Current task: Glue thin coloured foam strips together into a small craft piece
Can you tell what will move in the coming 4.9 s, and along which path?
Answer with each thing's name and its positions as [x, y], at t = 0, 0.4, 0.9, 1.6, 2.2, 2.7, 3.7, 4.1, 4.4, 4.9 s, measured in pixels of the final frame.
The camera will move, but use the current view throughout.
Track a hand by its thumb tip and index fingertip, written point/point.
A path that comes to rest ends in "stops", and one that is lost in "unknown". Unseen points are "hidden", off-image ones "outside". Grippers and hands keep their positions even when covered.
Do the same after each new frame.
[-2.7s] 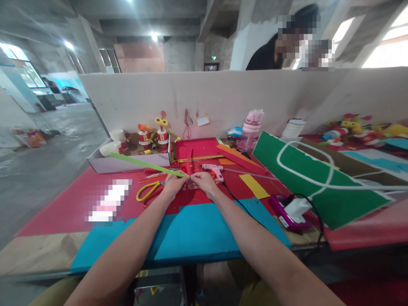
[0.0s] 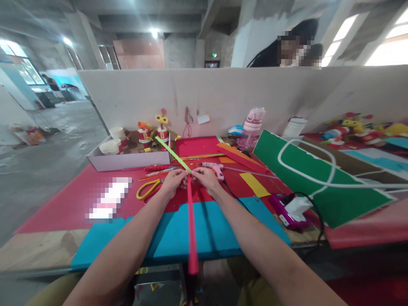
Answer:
thin lime green foam strip: [174, 155] [175, 156] [183, 155] [201, 153] [200, 159] [206, 160] [216, 160] [220, 166] [226, 172] [195, 210]
thin red foam strip: [191, 221] [166, 217] [165, 213] [166, 161] [169, 157] [176, 156] [178, 155] [179, 155] [179, 156] [188, 157]
left hand: [192, 171]/[188, 176] [192, 175]/[189, 176] [187, 179]/[188, 181] [168, 156]/[176, 154] [193, 173]/[189, 174] [191, 172]/[187, 176] [189, 172]/[185, 175] [190, 174]/[186, 176] [190, 175]/[186, 177] [197, 180]/[193, 176]
right hand: [190, 171]/[192, 174] [190, 170]/[192, 174] [193, 172]/[196, 174] [204, 160]/[207, 163] [189, 172]/[193, 173] [189, 172]/[191, 172] [190, 171]/[192, 171] [189, 173]/[191, 172] [189, 175]/[190, 173] [192, 169]/[193, 170]

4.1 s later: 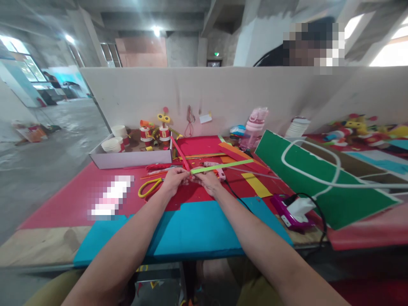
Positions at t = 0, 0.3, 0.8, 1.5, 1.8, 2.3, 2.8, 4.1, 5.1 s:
thin lime green foam strip: [222, 166] [228, 172] [197, 209] [154, 179] [157, 180] [149, 175] [150, 175] [169, 148] [170, 147]
thin red foam strip: [181, 154] [181, 155] [190, 156] [188, 161] [190, 162] [191, 162] [194, 160] [210, 155] [208, 173]
left hand: [192, 173]/[188, 175] [192, 174]/[188, 176] [199, 179]/[195, 175] [192, 173]/[191, 175] stops

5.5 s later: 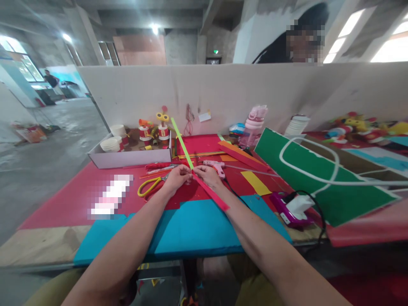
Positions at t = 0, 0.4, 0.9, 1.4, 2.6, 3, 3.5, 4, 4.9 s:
thin lime green foam strip: [182, 144] [188, 154] [186, 149] [191, 140] [196, 143] [199, 150] [193, 146] [195, 150] [210, 154]
thin red foam strip: [210, 192] [167, 187] [163, 172] [151, 167] [152, 159] [151, 162] [152, 159] [151, 165] [177, 151]

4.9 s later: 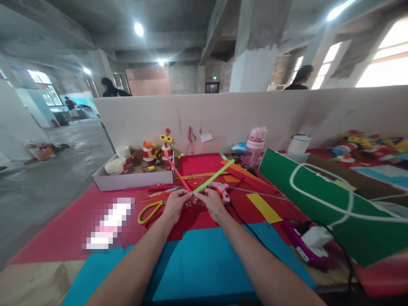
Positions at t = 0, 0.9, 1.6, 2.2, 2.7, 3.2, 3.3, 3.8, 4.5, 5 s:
thin lime green foam strip: [214, 177] [226, 188] [161, 219] [155, 199] [154, 198] [154, 195] [154, 195] [160, 190] [162, 188] [170, 180]
thin red foam strip: [179, 174] [187, 180] [189, 181] [192, 181] [192, 181] [199, 181] [198, 182] [195, 180] [200, 181] [207, 177]

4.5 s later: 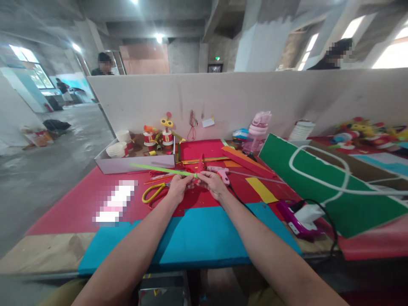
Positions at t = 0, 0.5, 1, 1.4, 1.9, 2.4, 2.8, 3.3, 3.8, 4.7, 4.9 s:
thin lime green foam strip: [164, 170] [173, 163] [177, 162] [176, 159] [177, 161] [179, 160] [181, 159] [190, 162] [198, 163] stops
thin red foam strip: [201, 164] [209, 160] [214, 160] [214, 159] [211, 160] [213, 178] [179, 218] [177, 189] [170, 175] stops

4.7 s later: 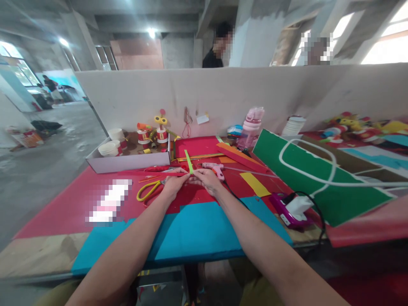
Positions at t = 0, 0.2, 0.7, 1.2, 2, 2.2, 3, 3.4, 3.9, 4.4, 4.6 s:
thin lime green foam strip: [189, 162] [190, 163] [192, 161] [193, 160] [194, 158] [197, 157] [200, 153] [208, 149] [194, 175] [188, 200] [174, 204]
thin red foam strip: [164, 173] [164, 174] [164, 173] [164, 174] [156, 162] [167, 160] [170, 153] [172, 152] [170, 153] [169, 148] [175, 149]
left hand: [191, 174]/[188, 175] [190, 173]/[187, 175] [192, 173]/[188, 175] [192, 172]/[189, 175] [189, 169]/[188, 176] [190, 171]/[189, 175] [194, 166]/[191, 171] stops
right hand: [190, 172]/[191, 174] [189, 174]/[191, 175] [190, 172]/[192, 173] [191, 173]/[192, 174] [191, 171]/[192, 172] [191, 170]/[192, 171] [192, 166]/[193, 167] stops

